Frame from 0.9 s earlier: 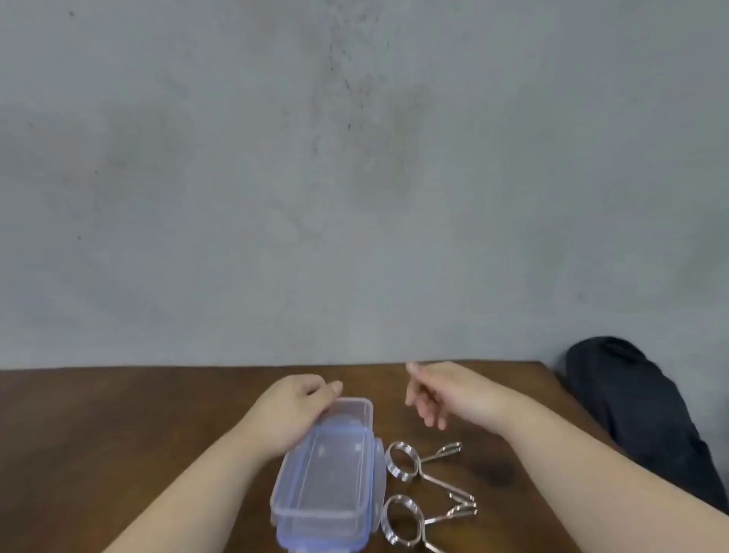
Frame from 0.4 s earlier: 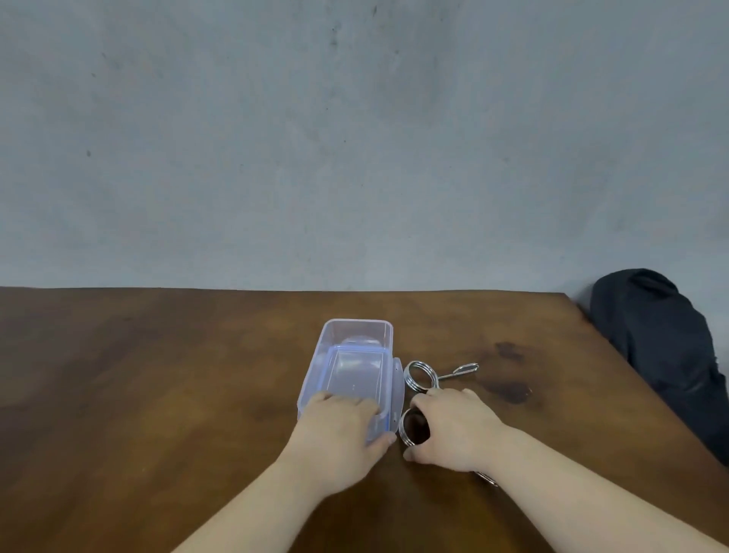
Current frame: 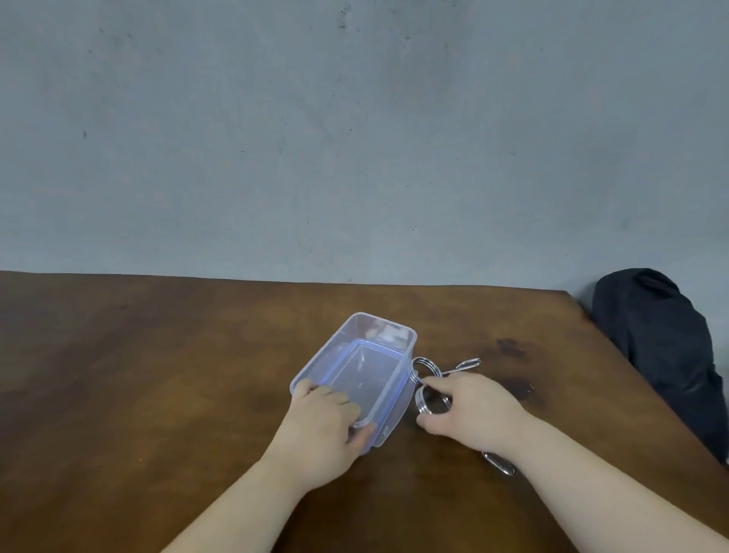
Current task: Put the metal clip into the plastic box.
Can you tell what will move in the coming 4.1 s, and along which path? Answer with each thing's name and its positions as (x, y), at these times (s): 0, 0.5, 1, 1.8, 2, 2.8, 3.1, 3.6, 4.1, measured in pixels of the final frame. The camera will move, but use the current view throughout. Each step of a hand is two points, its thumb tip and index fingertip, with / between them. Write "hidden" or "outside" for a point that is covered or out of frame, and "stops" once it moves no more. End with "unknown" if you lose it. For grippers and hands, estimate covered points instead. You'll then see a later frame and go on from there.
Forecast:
clear plastic box: (355, 372) (348, 376) (356, 361) (368, 353) stops
clear lid with blue rim: (361, 390) (353, 388) (354, 378) (367, 368) stops
metal spring clip: (440, 402) (368, 346) (331, 384) (342, 366) stops
metal spring clip: (437, 373) (437, 373) (437, 373) (442, 379) (445, 385) (446, 416) (402, 332) (359, 344) (355, 355)
left hand: (372, 417)/(341, 439) (355, 430)/(289, 351) (340, 428)/(281, 336) (327, 398)/(330, 335) (328, 394)/(330, 336) (324, 397)/(336, 341) (325, 394)/(337, 343) (330, 389)/(336, 340) (326, 391)/(338, 349)
right hand: (417, 416)/(420, 389) (357, 356)/(338, 314) (329, 398)/(332, 383) (450, 387)/(439, 354) (454, 407)/(428, 366) (461, 437)/(451, 410) (400, 361)/(394, 332) (365, 366)/(358, 344) (363, 355)/(360, 350)

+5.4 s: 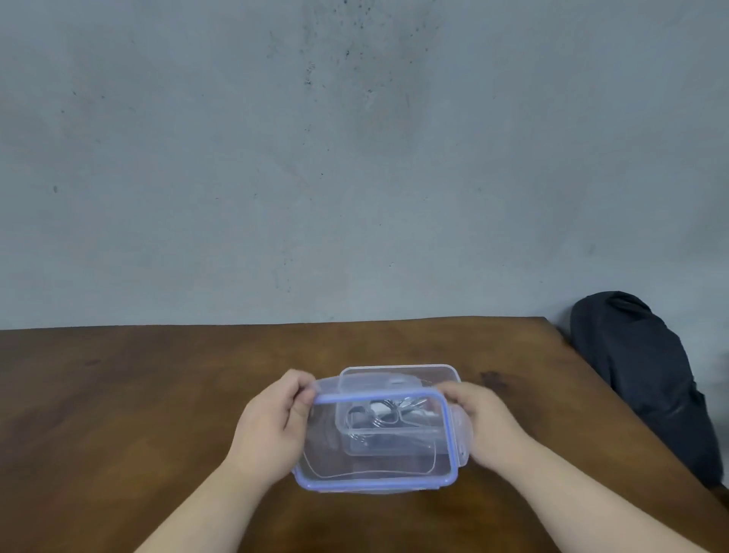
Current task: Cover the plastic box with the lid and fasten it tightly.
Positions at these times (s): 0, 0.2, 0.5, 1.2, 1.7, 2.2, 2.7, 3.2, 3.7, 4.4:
clear plastic box: (399, 410) (399, 410) (399, 410) (399, 410) (399, 410) (406, 419) (406, 423) stops
clear lid with blue rim: (377, 438) (386, 414) (401, 399) (405, 395) (408, 397) (407, 406) (407, 410) stops
left hand: (310, 391)/(314, 395) (337, 356)/(343, 370) (349, 365)/(351, 365) (341, 376)/(351, 378) (343, 377)/(359, 379) (334, 393)/(354, 392) (348, 390)/(356, 367) (376, 405)/(368, 363) (387, 457)/(386, 364) (389, 449)/(383, 367)
right hand: (438, 410)/(427, 415) (455, 362)/(443, 370) (453, 356)/(447, 365) (441, 349)/(441, 356) (444, 355)/(443, 364) (444, 365)/(441, 373) (447, 369)/(441, 374) (443, 380)/(426, 368) (415, 434)/(409, 364) (436, 451)/(414, 372)

